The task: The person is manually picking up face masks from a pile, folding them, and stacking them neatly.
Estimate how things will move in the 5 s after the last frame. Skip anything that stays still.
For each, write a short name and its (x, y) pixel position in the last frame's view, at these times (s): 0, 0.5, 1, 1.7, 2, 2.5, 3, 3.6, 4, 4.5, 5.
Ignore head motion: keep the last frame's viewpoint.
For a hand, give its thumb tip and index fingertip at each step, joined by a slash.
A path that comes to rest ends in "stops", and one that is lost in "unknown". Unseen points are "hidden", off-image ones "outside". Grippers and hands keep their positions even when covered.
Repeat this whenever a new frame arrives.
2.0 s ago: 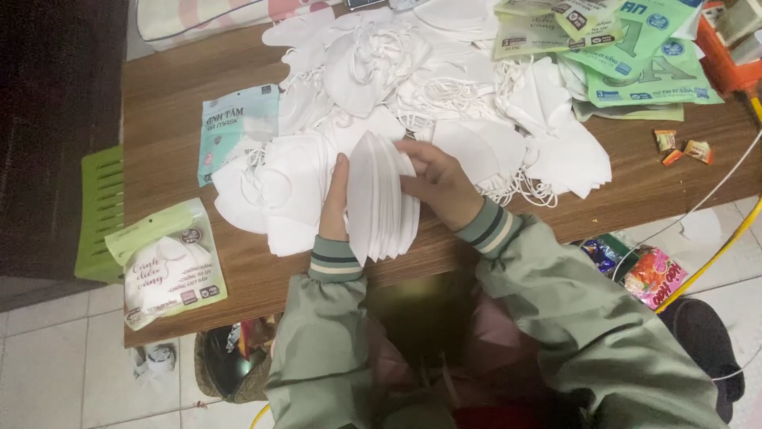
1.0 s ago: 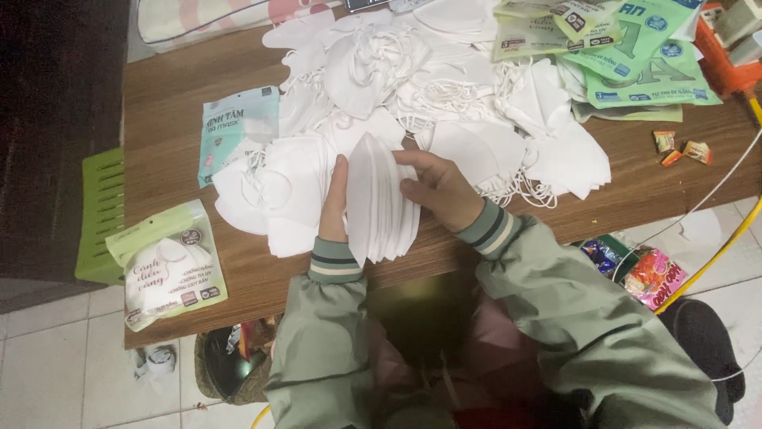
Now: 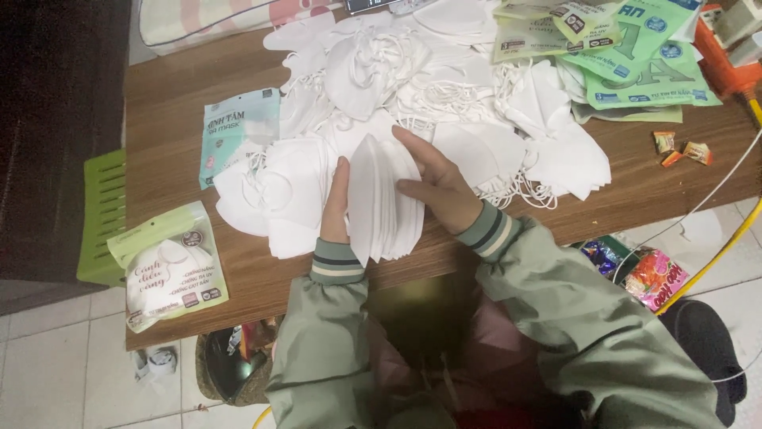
right hand: (400, 179)/(397, 129) (399, 190)/(392, 152) (405, 185)/(393, 159) (407, 177)/(393, 155) (402, 181)/(392, 158) (393, 187)/(389, 146) (400, 179)/(391, 154) stops

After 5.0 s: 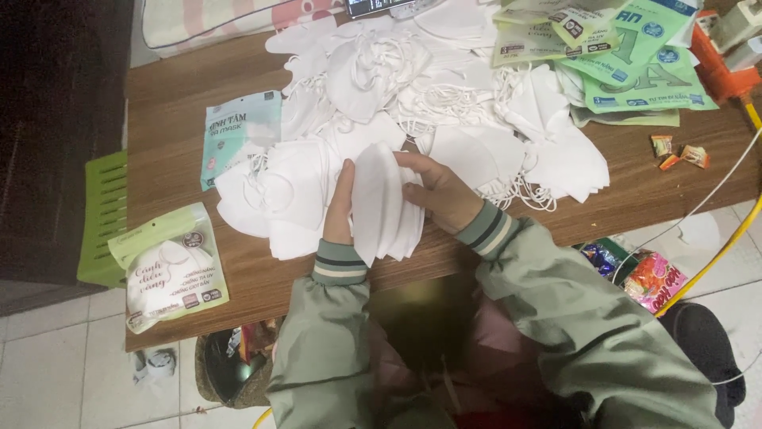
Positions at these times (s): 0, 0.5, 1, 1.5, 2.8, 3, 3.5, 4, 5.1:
stack of white face masks: (386, 203) (389, 202) (449, 89) (381, 175) (260, 153) (247, 160) (245, 154) (207, 153) (462, 113)
light green mask pouch: (580, 26) (580, 26) (580, 26) (580, 26) (580, 26) (580, 26) outside (386, 154) (373, 175)
left hand: (345, 157)/(357, 158) (351, 161)/(363, 162) (357, 160)/(331, 158) (393, 197)/(369, 175) (282, 182)/(285, 169) (271, 188)/(271, 173) (274, 183)/(273, 170) (242, 177)/(240, 170) (419, 210)/(406, 185)
right hand: (405, 186)/(393, 154) (397, 198)/(394, 147) (474, 116)/(469, 86) (408, 195)/(404, 168) (526, 63)/(540, 50) (556, 53)/(563, 52) (572, 54)/(582, 38) (333, 230)/(313, 187) (478, 112)/(479, 91)

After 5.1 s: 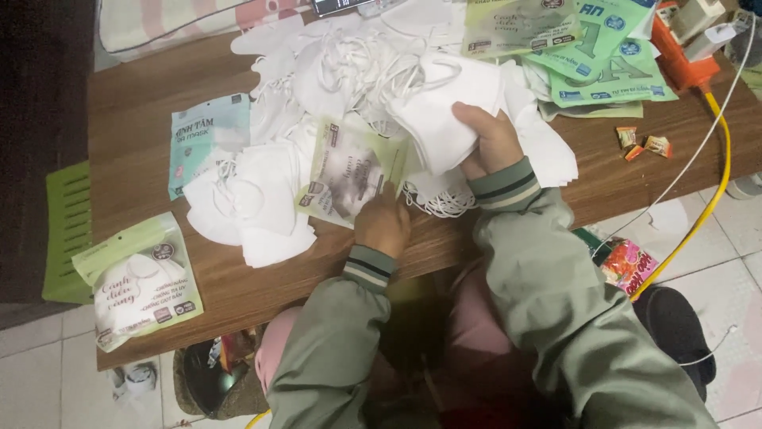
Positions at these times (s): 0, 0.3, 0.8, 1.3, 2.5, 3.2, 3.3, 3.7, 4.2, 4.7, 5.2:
stack of white face masks: (443, 107) (444, 115) (389, 175) (397, 183) (367, 212) (104, 273) (114, 270) (138, 272) (139, 280) stops
light green mask pouch: (354, 173) (353, 171) (330, 150) (328, 171) (399, 209) (106, 258) (116, 267) (135, 265) (137, 273) stops
white face mask: hidden hidden hidden hidden hidden (360, 221) (359, 219) (363, 214) (378, 206) (369, 203) (380, 218)
left hand: (402, 206)/(389, 182) (395, 202)/(387, 186) (355, 182)/(365, 185) (376, 184)/(377, 185) (395, 218)/(369, 197) (134, 297)/(124, 276) (130, 293)/(130, 267) (197, 301)/(175, 267) (359, 162)/(355, 144) (329, 184)/(323, 167) (355, 194)/(355, 179)
right hand: (458, 106)/(458, 84) (459, 114)/(450, 95) (400, 172)/(396, 156) (394, 175)/(392, 144) (434, 198)/(427, 195) (368, 202)/(357, 198) (366, 211)/(354, 205) (372, 201)/(362, 193) (385, 225)/(371, 200) (381, 214)/(360, 196) (386, 201)/(366, 162)

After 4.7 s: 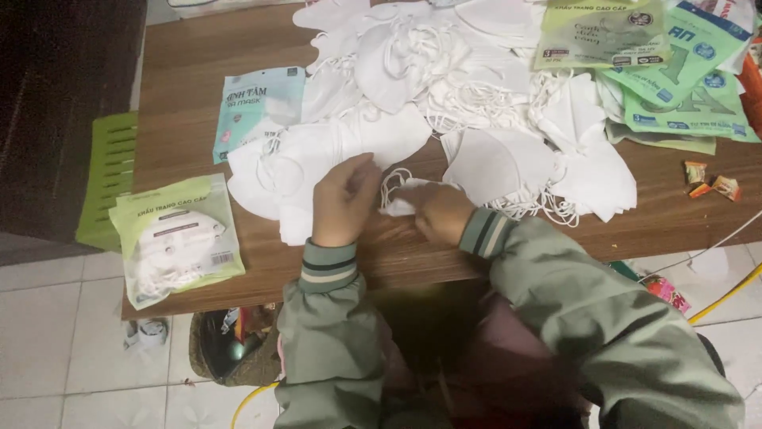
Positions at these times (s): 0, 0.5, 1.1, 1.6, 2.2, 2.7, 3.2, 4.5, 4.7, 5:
white face mask: (408, 199) (422, 216) (418, 201) (409, 195) (417, 190) (419, 200) (381, 176) (417, 204) (417, 204) (391, 180)
white face mask: (500, 161) (500, 161) (500, 161) (500, 161) (500, 161) (500, 161) (482, 161) (436, 203) (433, 202) hidden
left hand: (376, 175)/(371, 158) (400, 188)/(401, 174) (385, 173)/(390, 158) (376, 169)/(383, 162) (377, 168)/(384, 160) (398, 180)/(400, 171) (352, 162)/(354, 152) (403, 179)/(404, 166) (401, 180)/(401, 167) (363, 164)/(363, 151)
right hand: (419, 212)/(399, 191) (429, 199)/(414, 158) (426, 187)/(418, 168) (430, 173)/(420, 159) (442, 164)/(434, 161) (437, 176)/(427, 171) (480, 159)/(491, 122) (437, 176)/(433, 170) (437, 177)/(432, 171) (478, 153)/(488, 121)

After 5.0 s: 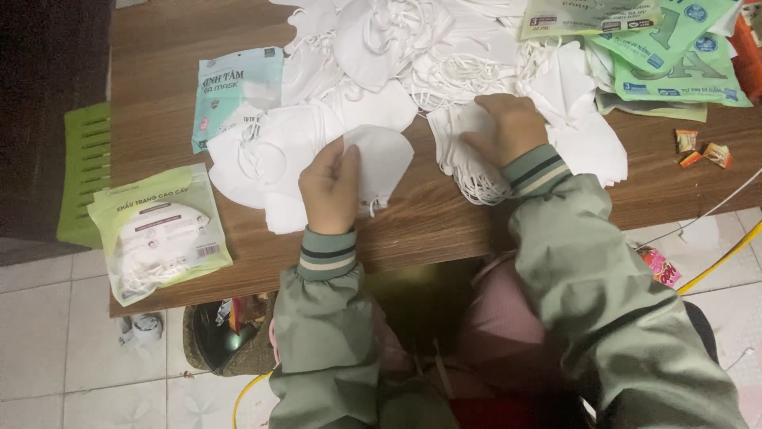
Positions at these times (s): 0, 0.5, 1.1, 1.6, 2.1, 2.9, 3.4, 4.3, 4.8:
white face mask: (379, 164) (383, 165) (378, 165) (397, 176) (403, 178) (400, 171) (381, 163) (404, 183) (400, 178)
white face mask: (470, 137) (478, 138) (479, 134) (413, 172) (409, 175) hidden hidden hidden hidden
white face mask: hidden hidden hidden hidden hidden (480, 134) (473, 126) (428, 186) (421, 180)
left hand: (349, 148)/(348, 134) (354, 151)/(357, 137) (358, 157)/(356, 137) (375, 156)/(379, 144) (385, 159)/(386, 144) (371, 156)/(375, 145) (360, 148)/(359, 135) (390, 158)/(391, 150) (361, 150)/(369, 139)
right hand: (468, 133)/(478, 100) (484, 132)/(502, 96) (492, 109)/(493, 102) (430, 148)/(425, 141) (418, 151)/(419, 145) (482, 143)/(498, 102) (495, 98)/(493, 94) (434, 152)/(427, 146) (436, 159)/(432, 147)

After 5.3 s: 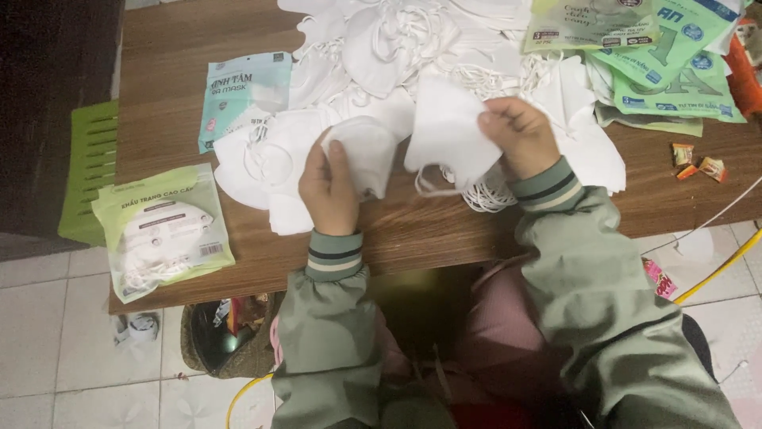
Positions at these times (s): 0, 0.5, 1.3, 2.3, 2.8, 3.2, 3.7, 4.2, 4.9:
white face mask: (363, 155) (403, 176) (410, 177) (398, 173) (390, 172) (410, 186) (410, 191) (409, 181) (406, 174)
white face mask: (450, 131) (412, 175) (416, 177) hidden hidden hidden hidden hidden hidden
white face mask: hidden hidden hidden (483, 146) (455, 176) (422, 184) (423, 162) (430, 181) hidden
left hand: (333, 143)/(331, 127) (365, 153)/(372, 143) (404, 160)/(370, 108) (385, 162)/(386, 150) (390, 158)/(385, 151) (387, 152)/(391, 158) (384, 152)/(386, 150) stops
right hand: (483, 116)/(481, 108) (435, 153)/(432, 146) (437, 157)/(432, 149) (492, 148)/(509, 110) (461, 140)/(459, 130) (432, 152)/(428, 142) (450, 130)/(448, 123) (446, 151)/(440, 147) (461, 130)/(458, 125)

